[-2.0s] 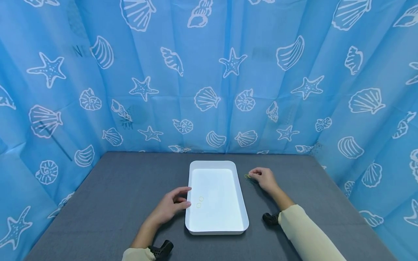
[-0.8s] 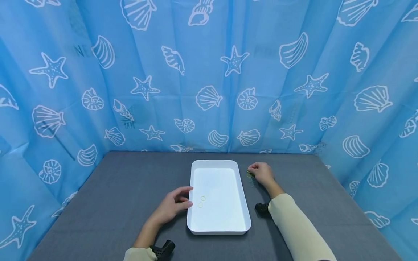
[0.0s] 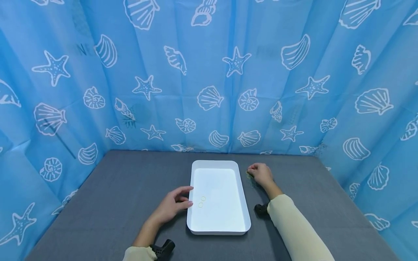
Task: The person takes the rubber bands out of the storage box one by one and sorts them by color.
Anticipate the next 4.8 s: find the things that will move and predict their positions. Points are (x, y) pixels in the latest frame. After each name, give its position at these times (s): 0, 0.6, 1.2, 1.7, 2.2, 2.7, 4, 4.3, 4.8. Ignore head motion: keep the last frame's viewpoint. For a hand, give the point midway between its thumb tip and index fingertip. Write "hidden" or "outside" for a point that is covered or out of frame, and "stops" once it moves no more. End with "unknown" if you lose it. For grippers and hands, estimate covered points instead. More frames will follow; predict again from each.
right hand: (253, 170) (252, 164) (242, 166) (227, 174) (214, 185) (208, 194) (208, 199) (209, 199) (210, 194)

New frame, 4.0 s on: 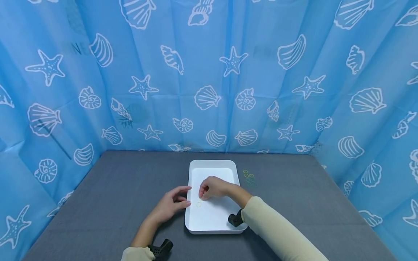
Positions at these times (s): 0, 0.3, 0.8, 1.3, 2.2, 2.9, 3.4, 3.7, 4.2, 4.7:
yellow rubber band: (201, 198) (202, 198) (204, 196) (208, 188) (223, 170) (238, 170) (245, 173) (249, 173) stops
right hand: (206, 198) (206, 198) (208, 194) (212, 187) (225, 169) (242, 168) (249, 171) (253, 171) stops

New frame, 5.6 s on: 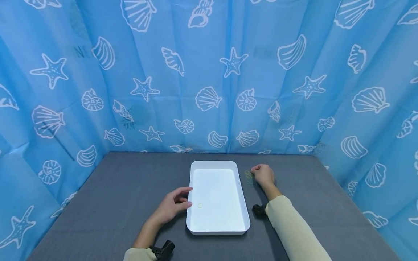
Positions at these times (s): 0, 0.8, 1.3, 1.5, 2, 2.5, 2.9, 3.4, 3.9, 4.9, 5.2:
right hand: (257, 171) (257, 169) (249, 164) (244, 164) (228, 170) (214, 183) (207, 190) (202, 200) (204, 205) (205, 202) (207, 199)

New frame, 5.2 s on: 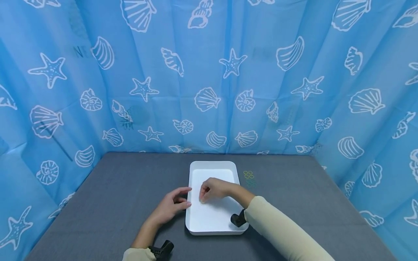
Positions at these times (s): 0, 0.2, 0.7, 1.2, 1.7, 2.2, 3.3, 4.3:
yellow rubber band: (201, 202) (203, 197) (213, 184) (225, 180) (234, 180) (242, 177) (249, 170) (249, 170)
right hand: (206, 199) (208, 196) (217, 184) (229, 178) (237, 178) (246, 174) (254, 168) (253, 168)

